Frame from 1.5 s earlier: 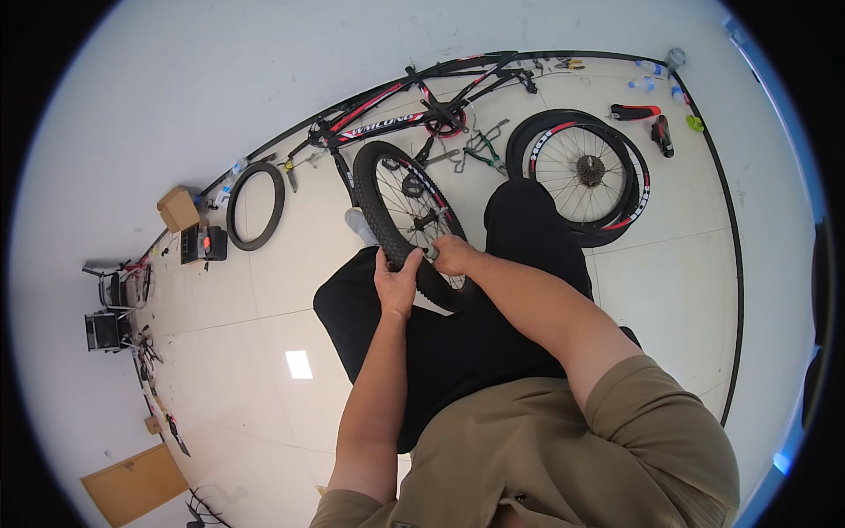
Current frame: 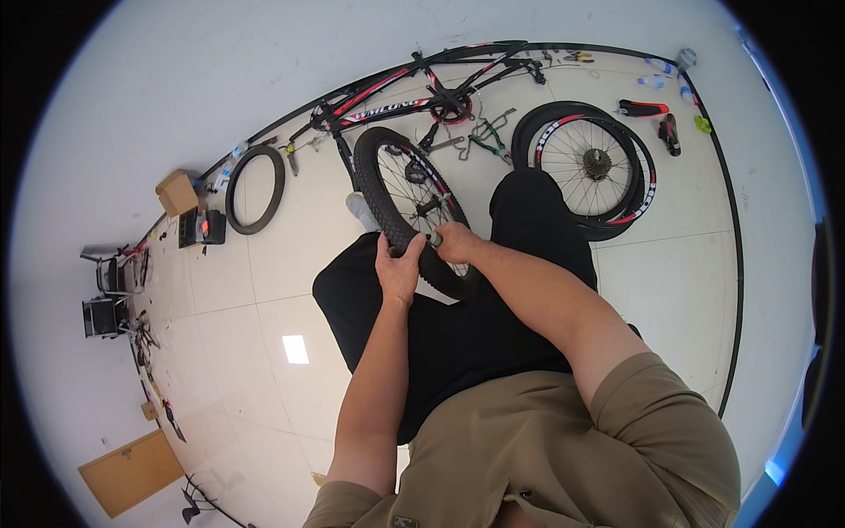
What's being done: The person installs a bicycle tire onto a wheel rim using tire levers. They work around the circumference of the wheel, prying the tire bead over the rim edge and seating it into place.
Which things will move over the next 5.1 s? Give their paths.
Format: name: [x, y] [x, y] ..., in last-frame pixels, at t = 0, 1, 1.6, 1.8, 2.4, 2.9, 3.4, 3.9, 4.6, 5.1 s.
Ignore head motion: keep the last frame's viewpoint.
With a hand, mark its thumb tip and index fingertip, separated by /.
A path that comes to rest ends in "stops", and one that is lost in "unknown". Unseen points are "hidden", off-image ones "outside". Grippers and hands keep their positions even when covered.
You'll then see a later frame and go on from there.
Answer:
gray-handled tire lever: [436, 239] [437, 239] [436, 241] [437, 240] [445, 237] [455, 236] [434, 250] [429, 247] [416, 253] [408, 254]
left hand: [420, 236]/[405, 228] [422, 236]/[405, 228] [419, 239]/[398, 232] [422, 238]/[402, 229] [428, 236]/[410, 225] [438, 237]/[418, 225] [418, 246]/[404, 235] [417, 247]/[401, 234] [389, 229]/[379, 236] [369, 217]/[360, 226]
right hand: [436, 248]/[436, 239] [442, 248]/[436, 239] [442, 251]/[435, 240] [444, 250]/[437, 240] [441, 246]/[444, 241] [449, 248]/[454, 244] [438, 259]/[434, 254] [436, 257]/[430, 248] [426, 264]/[422, 256] [424, 263]/[421, 254]

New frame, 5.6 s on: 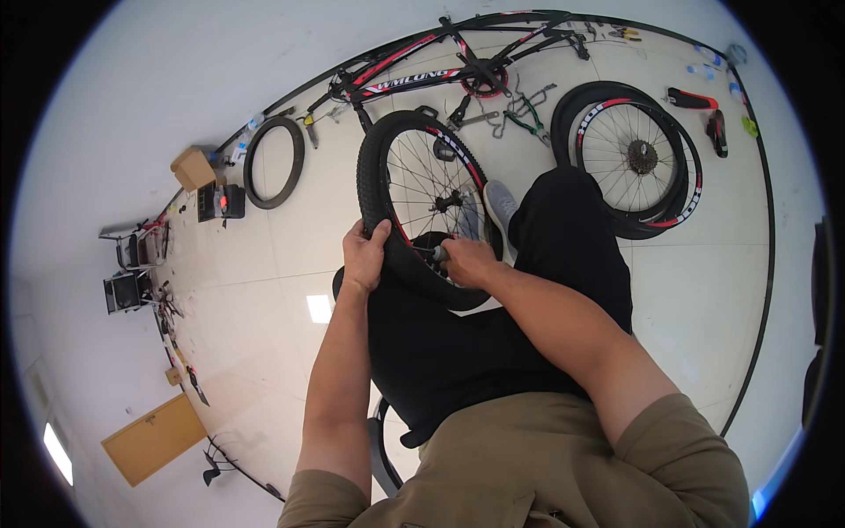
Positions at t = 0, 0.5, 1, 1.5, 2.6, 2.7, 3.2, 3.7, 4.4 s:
gray-handled tire lever: [438, 253] [442, 245] [445, 241] [445, 225] [449, 251] [444, 257] [439, 239] [440, 225] [444, 196]
left hand: [388, 221]/[388, 219] [388, 221]/[390, 218] [393, 220]/[394, 218] [394, 222]/[396, 219] [395, 224]/[397, 222] [398, 224]/[400, 222] [401, 218]/[403, 218] [409, 220]/[410, 219] [432, 236]/[427, 234]
right hand: [445, 264]/[448, 255] [452, 255]/[454, 245] [439, 234]/[448, 224] [446, 239]/[450, 228] [462, 257]/[450, 252] [454, 264]/[442, 260] [447, 247]/[435, 238] [448, 231]/[437, 221] [451, 205]/[442, 200]

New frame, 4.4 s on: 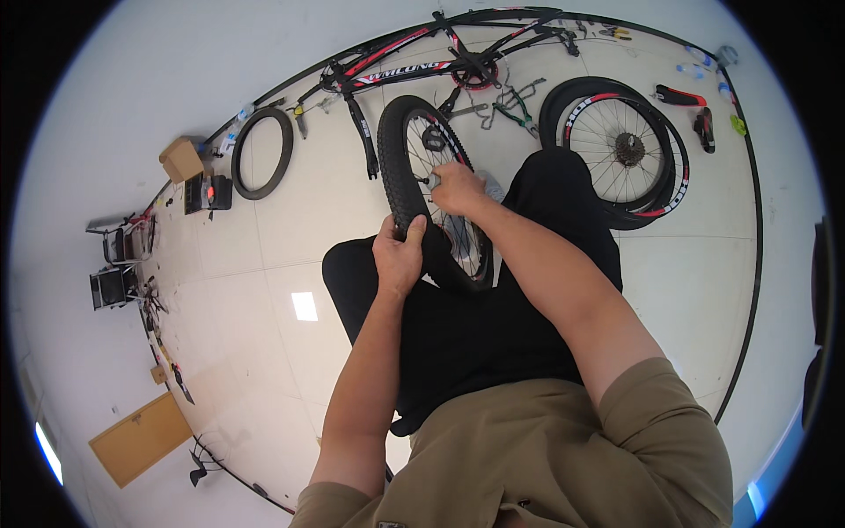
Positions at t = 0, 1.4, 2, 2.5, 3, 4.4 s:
bicycle wheel with knobby black tire: [436, 193] [437, 189] [433, 194] [433, 192] [418, 174] [418, 190]
gray-handled tire lever: [433, 181] [438, 196] [432, 198] [431, 202] [425, 207] [427, 224]
left hand: [421, 217]/[416, 216] [439, 221]/[419, 210] [429, 216]/[422, 214] [404, 157]/[389, 162] [400, 190]/[389, 183] [389, 191]/[381, 187]
right hand: [440, 189]/[431, 184] [438, 216]/[435, 190] [425, 215]/[428, 201] [434, 217]/[431, 205] [433, 221]/[426, 209] [438, 232]/[433, 228]

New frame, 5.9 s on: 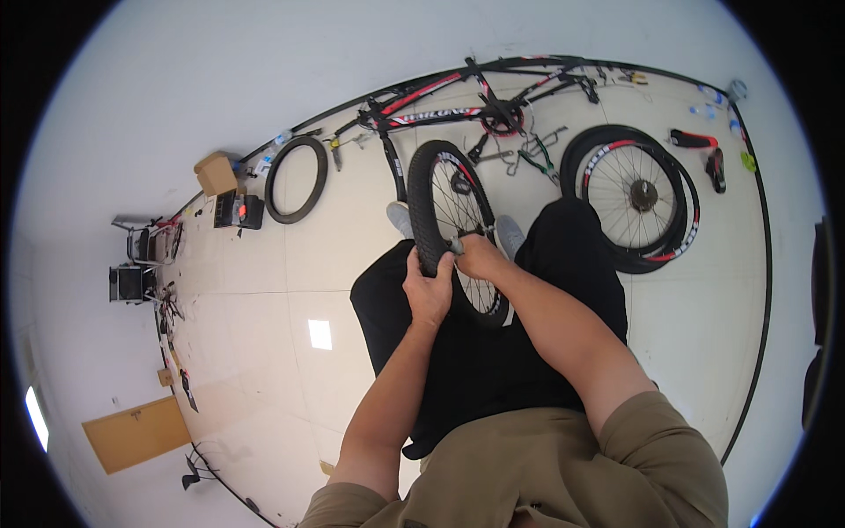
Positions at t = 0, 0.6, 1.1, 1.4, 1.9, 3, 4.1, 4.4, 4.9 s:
gray-handled tire lever: [456, 246] hidden hidden hidden hidden hidden [449, 274] [442, 277] [441, 266]
left hand: [448, 254]/[424, 244] [461, 249]/[432, 240] [462, 247]/[432, 235] [464, 245]/[435, 232] [461, 221]/[433, 218] [455, 195]/[442, 196] [430, 235]/[418, 237] [410, 232]/[406, 235] [408, 231]/[411, 236]
right hand: [457, 259]/[458, 253] [469, 244]/[467, 241] [465, 243]/[469, 243] [468, 239]/[466, 237] [471, 239]/[472, 238] [482, 241]/[479, 240] [465, 285]/[456, 280] [456, 288]/[451, 282] [453, 277]/[451, 270]

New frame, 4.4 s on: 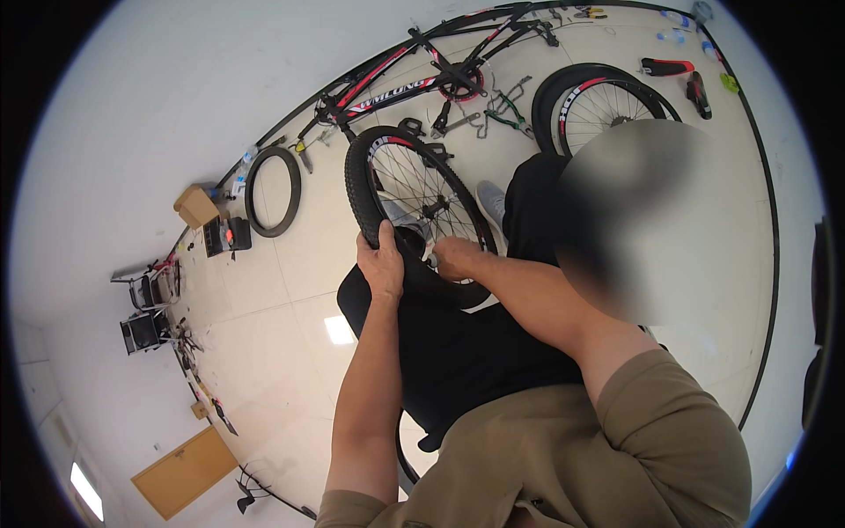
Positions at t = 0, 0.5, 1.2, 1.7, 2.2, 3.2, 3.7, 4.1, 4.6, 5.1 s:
gray-handled tire lever: [430, 259] [427, 247] [426, 226] [427, 208] [426, 210] [440, 262] [438, 261] [432, 250] [425, 232] [423, 221]
left hand: [384, 222]/[382, 226] [381, 223]/[386, 226] [403, 234]/[401, 229] [419, 236]/[409, 229] [409, 221]/[392, 221] [418, 244]/[407, 238] [391, 225]/[384, 225] [389, 228]/[384, 225] [401, 234]/[393, 230] [417, 241]/[402, 237]
right hand: [447, 267]/[442, 261] [441, 256]/[438, 249] [437, 235]/[436, 228] [436, 221]/[436, 212] [431, 223]/[427, 213] [450, 273]/[444, 263] [450, 269]/[443, 258] [442, 256]/[437, 251] [434, 240]/[432, 234] [434, 236]/[435, 229]

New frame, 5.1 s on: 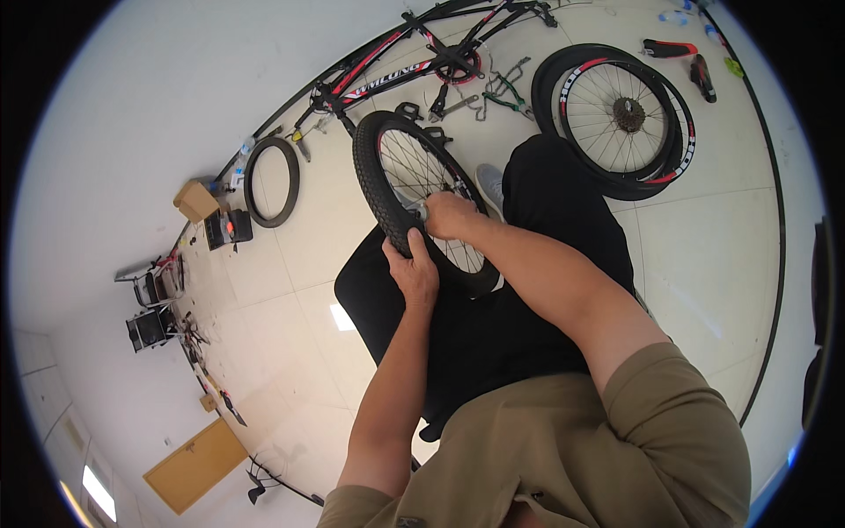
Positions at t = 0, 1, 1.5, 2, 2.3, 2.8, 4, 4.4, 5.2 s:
bicycle wheel with knobby black tire: [428, 202] [415, 184] [420, 198] [420, 201] [420, 202] [421, 203] [429, 202] [429, 203] [423, 193]
gray-handled tire lever: [421, 209] [430, 239] [441, 256] [434, 245] [430, 239] [425, 226] [431, 228] [428, 229] [449, 261]
left hand: [415, 230]/[400, 225] [388, 209]/[384, 208] [386, 210]/[382, 214] [380, 214]/[385, 218] [380, 214]/[386, 218] [390, 215]/[392, 218] [414, 228]/[397, 225] [382, 171]/[384, 184] [405, 205]/[394, 210]
right hand: [433, 224]/[434, 216] [439, 250]/[439, 239] [452, 266]/[450, 255] [448, 254]/[442, 249] [444, 244]/[439, 238] [439, 232]/[438, 225] [450, 239]/[446, 235] [442, 241]/[439, 234] [465, 267]/[460, 259]

